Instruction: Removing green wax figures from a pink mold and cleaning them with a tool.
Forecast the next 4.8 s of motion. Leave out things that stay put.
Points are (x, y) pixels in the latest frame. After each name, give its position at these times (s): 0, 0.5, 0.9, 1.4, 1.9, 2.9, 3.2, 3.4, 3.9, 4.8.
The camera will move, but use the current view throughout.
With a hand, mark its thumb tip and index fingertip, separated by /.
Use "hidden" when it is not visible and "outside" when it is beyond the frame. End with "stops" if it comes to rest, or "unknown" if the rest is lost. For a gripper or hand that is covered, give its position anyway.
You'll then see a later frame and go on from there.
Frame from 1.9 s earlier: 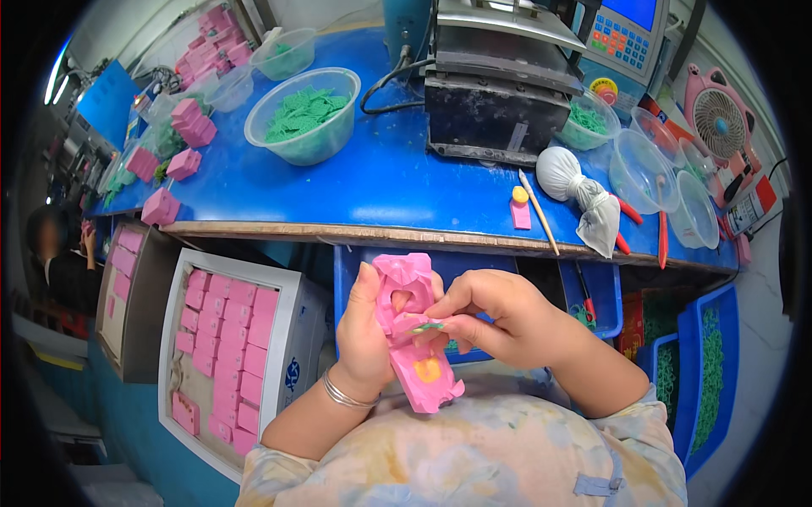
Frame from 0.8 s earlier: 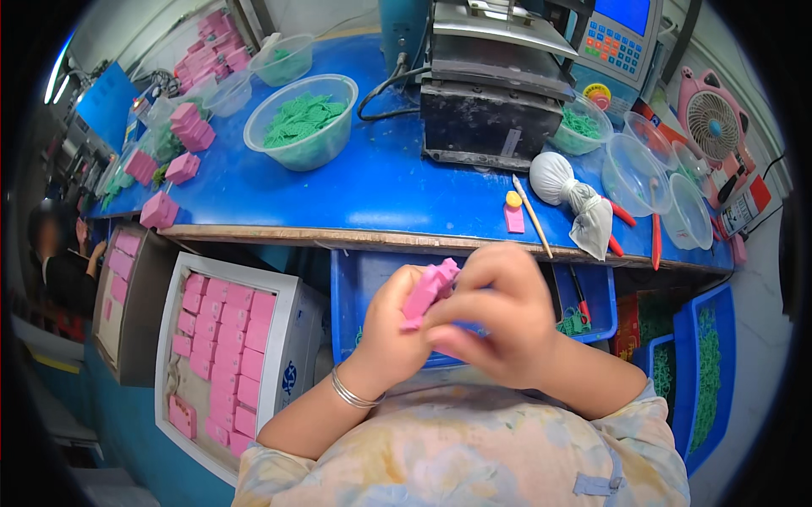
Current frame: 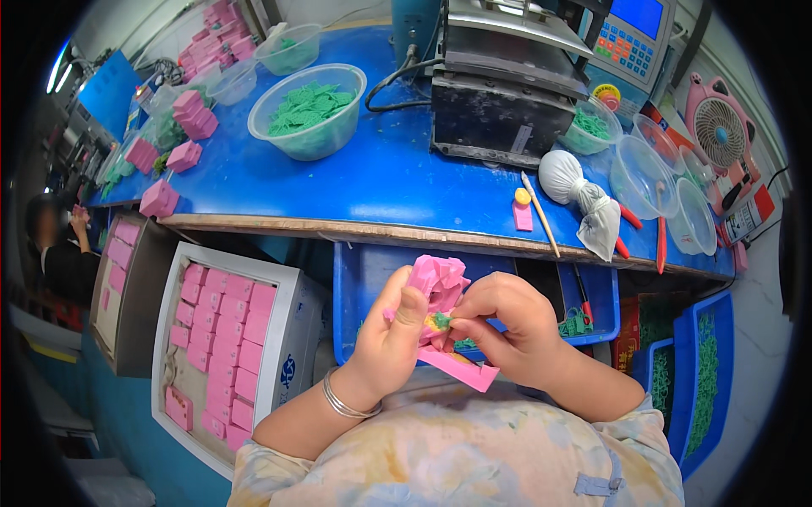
pink rubber mold: (435, 311) (439, 309) (438, 307) (408, 196) (406, 181) stops
green wax ring: (441, 321) (449, 321) (455, 324) (516, 246) (477, 283) (455, 317) (465, 327) (463, 334) (439, 307) (451, 319)
wooden-handled craft knife: (540, 214) (540, 214) (540, 214) (540, 214) (540, 214) (540, 214) (540, 214) (540, 214) (539, 213) (623, 299)
left hand: (406, 290)/(452, 272) (426, 313)/(446, 279) (436, 326)/(442, 279) (418, 208)/(389, 191) (479, 309)/(487, 288) (458, 330)/(455, 315) (465, 341)/(465, 300) (471, 349)/(477, 301) (445, 325)/(454, 286) (450, 327)/(461, 302)
right hand: (456, 330)/(462, 320) (473, 331)/(468, 308) (482, 341)/(476, 317) (530, 260)/(506, 291) (488, 313)/(472, 332) (468, 327)/(466, 314) (477, 334)/(477, 319) (473, 341)/(475, 326) (548, 261)/(549, 233) (571, 306)/(553, 290)

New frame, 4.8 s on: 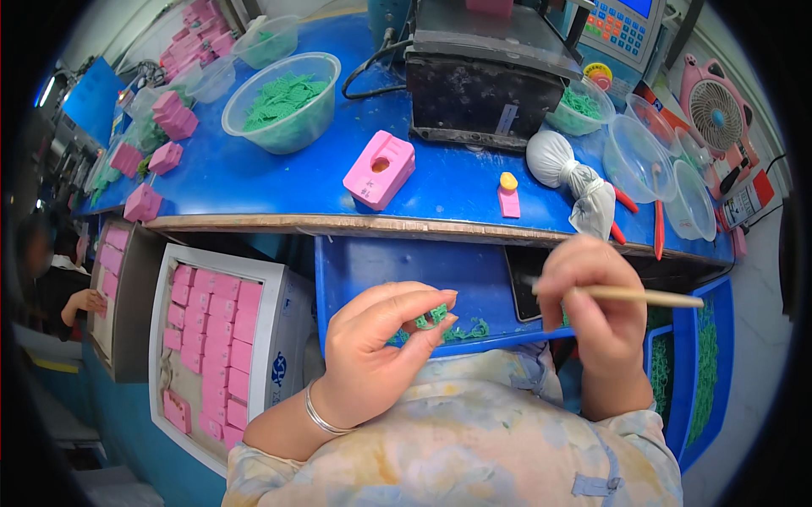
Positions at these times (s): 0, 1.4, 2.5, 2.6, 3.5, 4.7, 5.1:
green wax ring: (435, 314) (447, 335) (452, 337) (453, 335) (442, 346) (446, 353) (447, 353)
wooden-handled craft knife: (622, 294) (555, 360) (549, 357) (546, 377) (573, 350) (569, 353) (579, 350)
left hand: (435, 322)/(445, 296) (440, 331)/(447, 318) (431, 341)/(451, 322) (432, 341)/(453, 321) (432, 349)/(449, 334) (428, 357)/(452, 341) (426, 359)/(452, 341)
right hand: (564, 300)/(544, 283) (480, 358)/(498, 338) (497, 352)/(484, 345) (506, 355)/(486, 348) (502, 361)/(497, 345) (505, 351)/(486, 347) (519, 356)/(493, 353)

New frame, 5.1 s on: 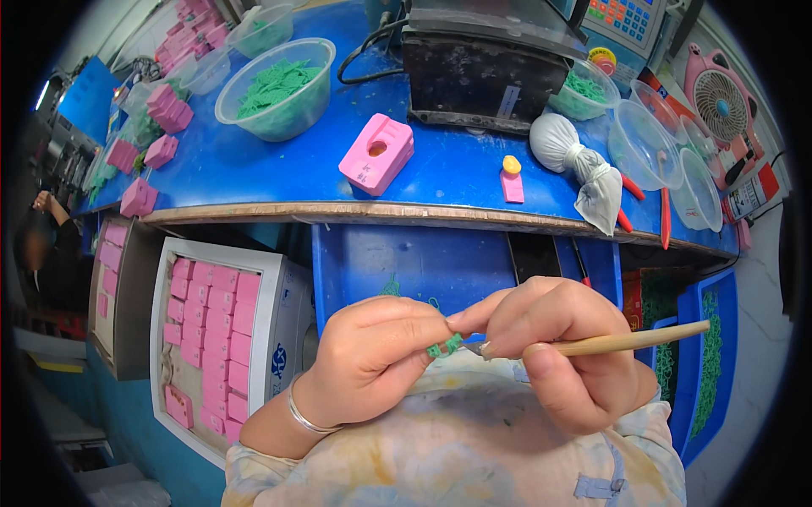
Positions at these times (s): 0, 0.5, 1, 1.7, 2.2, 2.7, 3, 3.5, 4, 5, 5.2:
wooden-handled craft knife: (586, 346) (588, 352) (579, 372) (580, 367) (572, 379) (578, 372) (581, 371) (581, 370) (576, 367) (580, 369) (534, 336)
right hand: (521, 351)/(493, 347) (506, 357)/(505, 349) (496, 362)/(499, 357) (501, 370)/(499, 354) (485, 373)/(491, 358) (498, 371)/(501, 353) (498, 373)/(503, 356) (500, 373)/(501, 357) (490, 373)/(493, 356) (496, 367)/(498, 348) (479, 357)/(475, 321)

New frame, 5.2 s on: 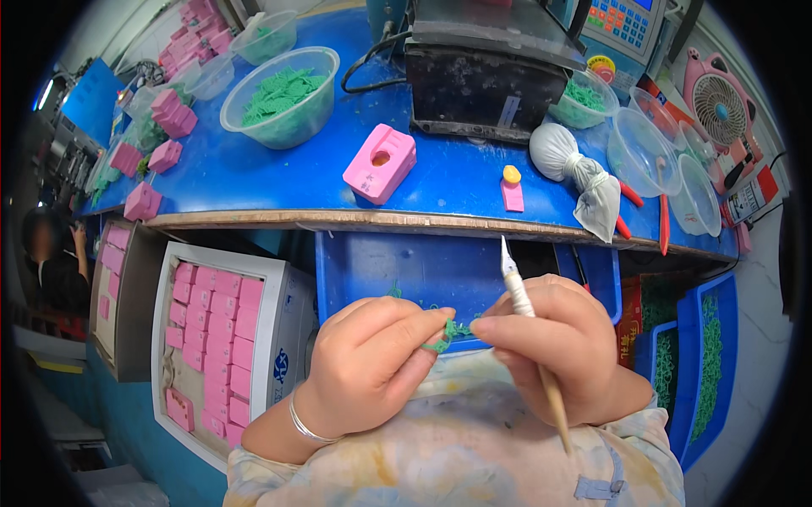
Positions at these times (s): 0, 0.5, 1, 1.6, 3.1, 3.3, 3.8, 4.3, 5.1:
green wax ring: (443, 337) (459, 328) (463, 343) (459, 350) (460, 352) (460, 352) (464, 352) (441, 404) (476, 383)
wooden-handled craft knife: (535, 342) (525, 335) (529, 336) (564, 393) (563, 399) (559, 396) (557, 396) (577, 395) (612, 390)
left hand: (427, 346)/(445, 319) (435, 343)/(441, 300) (444, 347)/(455, 310) (437, 355)/(449, 316) (439, 356)/(451, 321) (438, 357)/(450, 322) (438, 356)/(451, 323) (433, 400)/(443, 371) (451, 381)/(475, 344)
right hand: (482, 362)/(478, 327) (479, 347)/(484, 327) (477, 366)/(482, 338) (512, 377)/(511, 361) (499, 373)/(508, 369) (499, 374)/(507, 366) (499, 373)/(505, 362) (535, 419)/(532, 413) (547, 397)/(562, 374)

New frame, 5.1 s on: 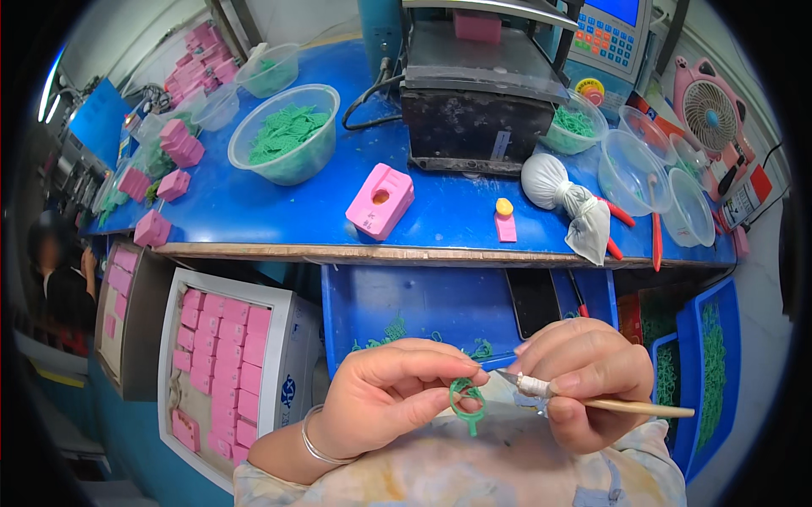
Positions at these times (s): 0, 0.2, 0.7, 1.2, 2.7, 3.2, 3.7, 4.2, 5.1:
green wax ring: (467, 401) (463, 398) (465, 396) (466, 394) (465, 382) (454, 374) (457, 377) (462, 385) (460, 384)
wooden-handled craft knife: (590, 402) (568, 418) (560, 422) (566, 391) (566, 396) (534, 451) (520, 442) stops
left hand: (445, 399)/(465, 366) (440, 398)/(459, 363) (442, 403)/(451, 371) (445, 403)/(453, 371) (449, 389)/(451, 357) (439, 389)/(431, 358) (440, 396)/(431, 366) (442, 401)/(437, 373) (443, 399)/(435, 374)
right hand: (530, 411)/(542, 390) (503, 420)/(518, 404) (489, 420)/(515, 402) (496, 406)/(515, 387) (504, 397)/(509, 384) (491, 477)/(495, 440) (467, 449)/(475, 418) (471, 452)/(475, 423) (470, 458)/(473, 423)

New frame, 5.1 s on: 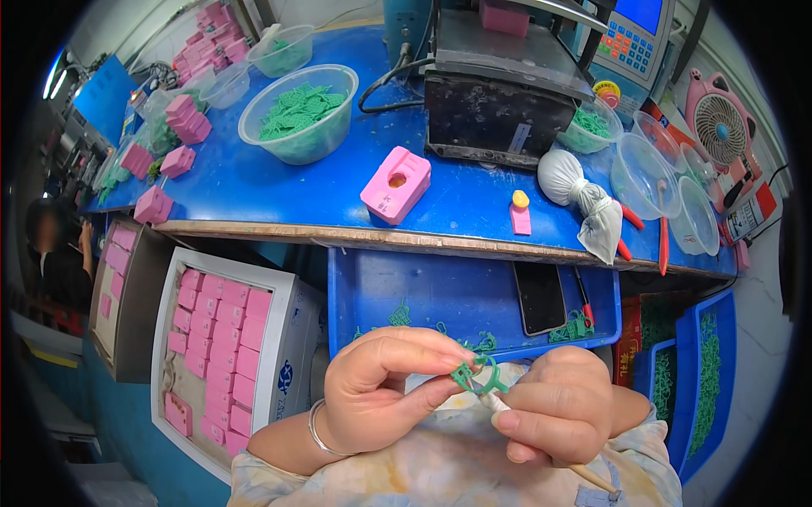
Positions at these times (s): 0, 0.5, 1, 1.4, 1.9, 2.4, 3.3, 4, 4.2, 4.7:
green wax ring: (477, 376) (475, 373) (473, 373) (472, 373) (479, 377) (483, 391) (489, 391) (493, 382) stops
wooden-handled craft knife: (538, 439) (533, 436) (546, 429) (558, 414) (647, 398) (602, 389) (604, 389) (595, 402) (592, 408) (580, 406)
left hand: (458, 391)/(454, 365) (455, 384)/(450, 365) (455, 386)/(449, 362) (455, 385)/(448, 364) (455, 390)/(458, 366) (459, 395)/(465, 372) (465, 394)/(470, 374) (470, 388)/(475, 368) stops
right hand: (485, 453)/(492, 416) (481, 448)/(489, 413) (489, 446)/(493, 410) (504, 444)/(500, 407) (607, 440)/(587, 424) (534, 402)/(526, 376) (538, 400)/(537, 383) (544, 387)/(528, 379) (538, 398)/(524, 382) (530, 392)/(516, 379)

